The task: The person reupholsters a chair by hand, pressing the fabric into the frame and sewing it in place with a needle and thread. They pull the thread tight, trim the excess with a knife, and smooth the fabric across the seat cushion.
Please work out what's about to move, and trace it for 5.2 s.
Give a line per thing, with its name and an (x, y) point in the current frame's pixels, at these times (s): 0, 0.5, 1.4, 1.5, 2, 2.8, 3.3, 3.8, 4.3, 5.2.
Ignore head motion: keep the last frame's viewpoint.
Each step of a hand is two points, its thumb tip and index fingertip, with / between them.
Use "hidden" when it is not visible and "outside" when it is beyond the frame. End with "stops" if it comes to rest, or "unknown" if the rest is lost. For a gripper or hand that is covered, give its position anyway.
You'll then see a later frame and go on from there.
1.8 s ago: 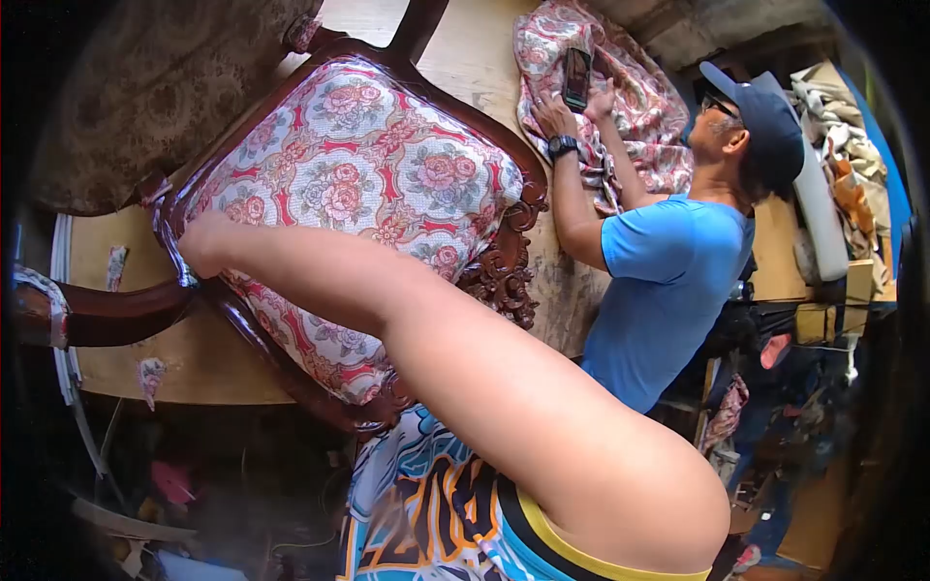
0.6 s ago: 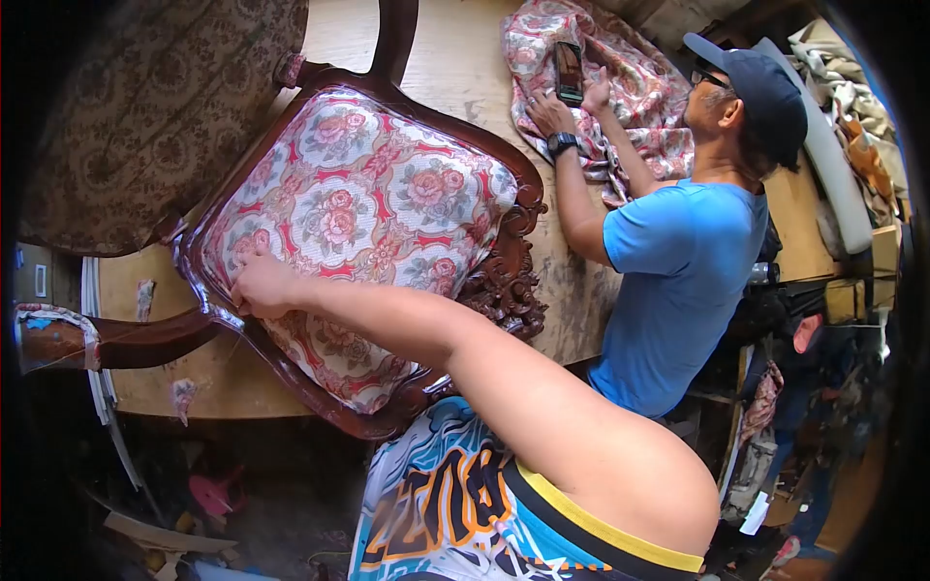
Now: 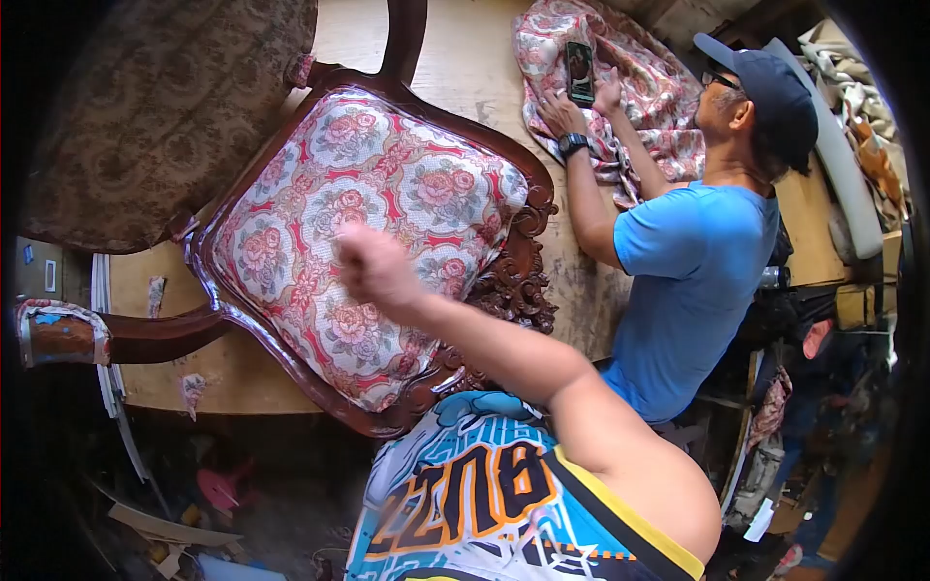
needle with orange thread: (312, 256) (631, 251) (688, 463) (636, 432) (369, 415) (303, 410) (300, 392) (327, 358) (357, 392) (238, 275)
left hand: (167, 349)/(152, 326) (271, 54)/(271, 5) (219, 339)/(206, 331) (241, 380)/(236, 380) (406, 466)/(405, 435) (374, 525)/(390, 525) (366, 500)/(385, 504) (333, 464)/(334, 451) (304, 371)/(294, 341) (282, 327)/(261, 316)
right hand: (342, 230)/(356, 262) (736, 204)/(731, 227) (843, 436)/(836, 429) (844, 398)/(838, 388) (289, 265)/(298, 251) (239, 289)/(245, 257) (265, 322)/(278, 306) (332, 339)/(347, 342) (371, 368)/(385, 367) (239, 278)/(245, 270)

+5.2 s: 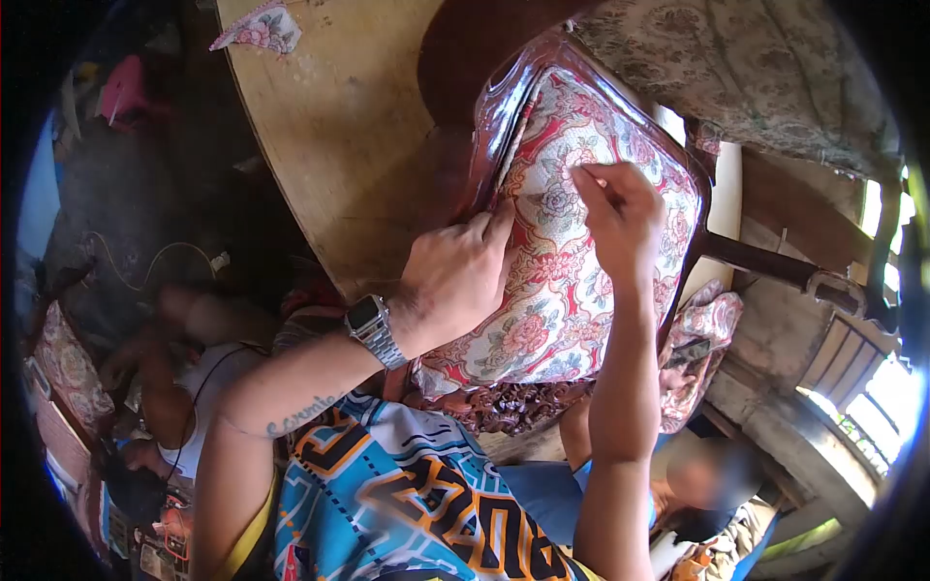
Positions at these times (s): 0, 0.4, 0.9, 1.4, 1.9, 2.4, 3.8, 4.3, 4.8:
needle with orange thread: (575, 168) (517, 153) (515, 154) (515, 156) (516, 158) (513, 168) hidden (509, 122) (439, 102)
left hand: (510, 256)/(507, 204) (506, 254)/(505, 208) (499, 254)/(501, 208) (495, 256)/(499, 206) (495, 255)/(499, 204) (509, 258)/(502, 205) (420, 266)/(390, 209) unknown
right hand: (578, 176)/(584, 179) (528, 152)/(533, 154) (529, 151)/(536, 153) (527, 151)/(536, 150) (529, 159)/(527, 155) (515, 162)/(524, 160) (522, 150)/(519, 135) (548, 143)/(548, 135) (514, 204)/(518, 192)

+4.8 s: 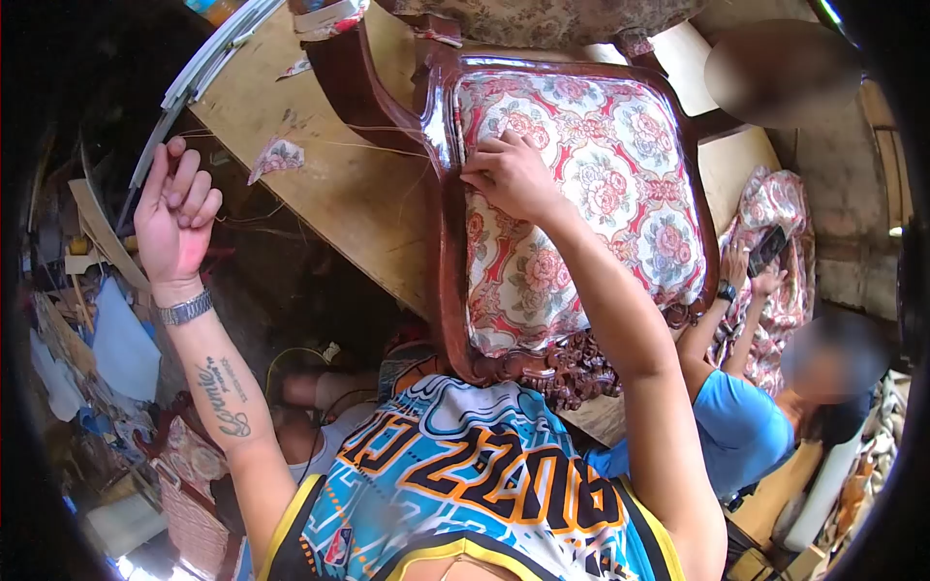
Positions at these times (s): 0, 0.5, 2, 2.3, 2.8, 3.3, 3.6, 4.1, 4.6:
needle with orange thread: (356, 145) (389, 214) (465, 357) (474, 358) (476, 388) (447, 405) (466, 423) hidden hidden
left hand: (159, 152)/(178, 149) (341, 179)/(321, 143) (454, 466)/(466, 442) (453, 481)/(480, 458) (457, 491)/(482, 472) (434, 478)/(442, 457) (431, 477)/(437, 454) (445, 463)/(446, 437) (442, 381)/(434, 381)
right hand: (471, 178)/(471, 170) (683, 285)/(672, 318) (518, 144)/(531, 145) (477, 170)/(516, 143) (472, 161)/(503, 133) (568, 144)/(566, 145) (617, 158)/(611, 150) (562, 194)/(557, 187) (721, 278)/(738, 278)

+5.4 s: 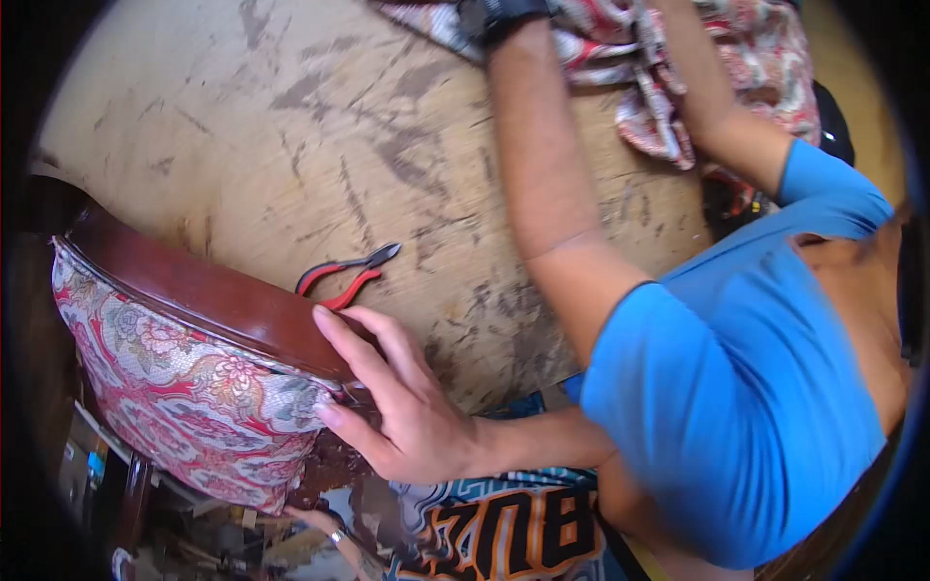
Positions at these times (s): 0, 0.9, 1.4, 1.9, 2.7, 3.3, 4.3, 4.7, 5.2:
needle with orange thread: hidden (304, 519) hidden hidden (167, 437) (166, 438) (169, 425) stops
red-handled cutting pliers: (349, 275) hidden hidden (488, 335) (160, 470) (159, 464) (157, 455) (158, 468) (159, 466)
left hand: (283, 506)/(289, 492) (314, 521)/(287, 514) (244, 516)/(232, 512) (199, 493)/(179, 474) (177, 455)/(169, 424) (179, 454)/(170, 428) (179, 460)/(169, 436) stops
right hand: (327, 412)/(328, 308) (392, 252)/(385, 223) (431, 286)/(448, 247) (462, 357)/(465, 336) (169, 491)/(159, 477) (168, 478)/(157, 466) (163, 463)/(155, 453) stops

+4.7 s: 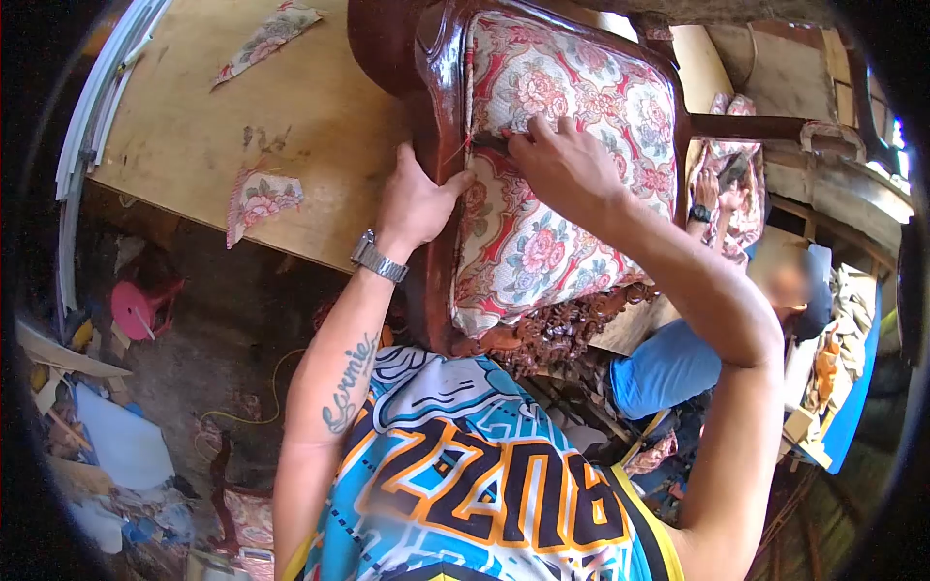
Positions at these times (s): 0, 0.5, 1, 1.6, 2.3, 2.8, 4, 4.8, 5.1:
needle with orange thread: (464, 147) (466, 146) (467, 136) hidden hidden hidden (584, 146) (541, 228) (659, 441)
red-handled cutting pliers: (497, 142) (499, 143) (506, 130) (591, 234) (631, 308) stops
left hand: (466, 175)/(413, 148) (464, 176)/(422, 152) (466, 175)/(414, 145) (468, 177)/(404, 137) (483, 166)/(446, 171) (480, 156)/(456, 163) (460, 186)/(428, 151) (385, 227)/(388, 237) (290, 245)/(298, 256)
right hand: (534, 162)/(526, 145) (543, 161)/(546, 144) (510, 144)/(530, 148) (587, 242)/(586, 260) (622, 304)/(627, 309) (664, 269)/(684, 257) (614, 158)/(614, 158) (858, 467)/(846, 476) unknown

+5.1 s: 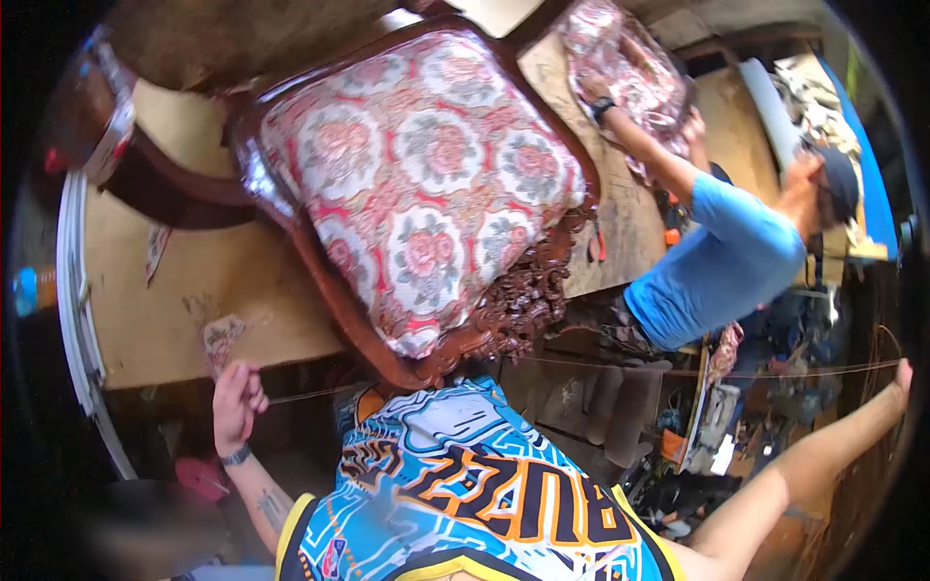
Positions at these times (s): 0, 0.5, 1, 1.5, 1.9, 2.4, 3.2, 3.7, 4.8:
needle with orange thread: (581, 366) (530, 345) (554, 320) (591, 333) (544, 334) (348, 114) (294, 178) (299, 158) (292, 185)
left hand: (242, 364)/(253, 369) (363, 424)/(368, 429) (404, 435)/(398, 438) (378, 429)/(372, 429) (245, 504)/(243, 499) (295, 218)/(279, 221) (311, 246)/(305, 244) (333, 240)/(336, 268) (336, 228)/(334, 241)

